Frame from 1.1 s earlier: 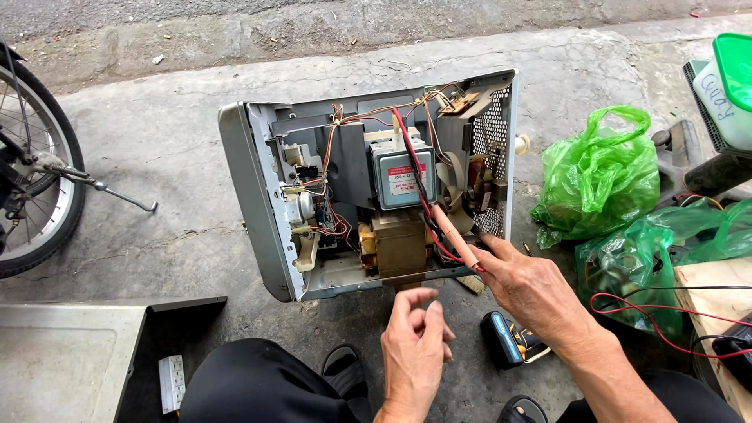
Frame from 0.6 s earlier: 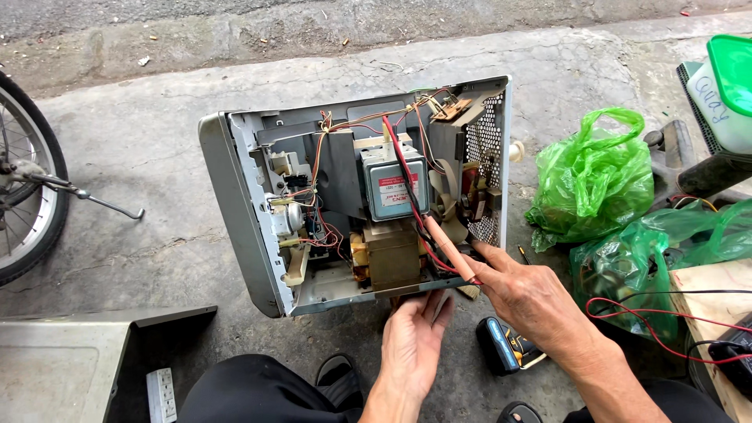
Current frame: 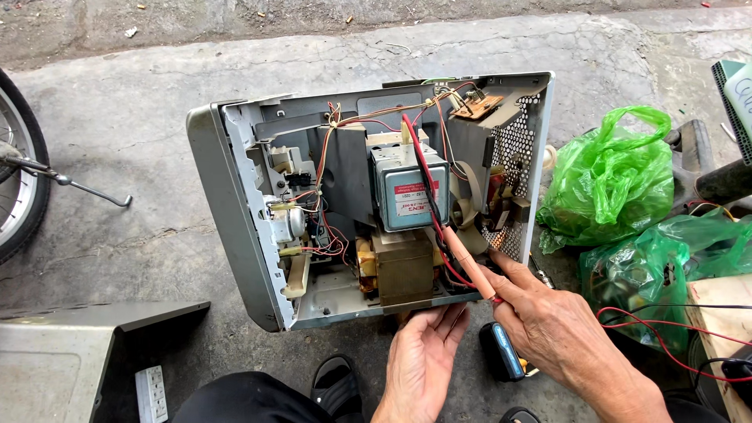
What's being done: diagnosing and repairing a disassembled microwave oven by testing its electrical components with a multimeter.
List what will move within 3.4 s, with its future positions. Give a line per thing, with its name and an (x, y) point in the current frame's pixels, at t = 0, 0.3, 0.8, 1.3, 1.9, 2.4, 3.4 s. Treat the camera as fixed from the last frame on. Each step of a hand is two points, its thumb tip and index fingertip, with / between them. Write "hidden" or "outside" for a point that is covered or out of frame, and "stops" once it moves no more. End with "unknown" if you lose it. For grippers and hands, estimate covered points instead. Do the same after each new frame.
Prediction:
left hand: (440, 311)/(442, 300) (441, 309)/(441, 292) (456, 317)/(438, 285) (466, 307)/(455, 282) (460, 330)/(521, 270) (490, 341)/(489, 336) (433, 297)/(464, 295)
right hand: (500, 307)/(472, 258) (505, 308)/(479, 267) (501, 304)/(477, 258) (526, 308)/(495, 250) (533, 294)/(516, 273) (550, 304)/(536, 282) (491, 308)/(467, 254)

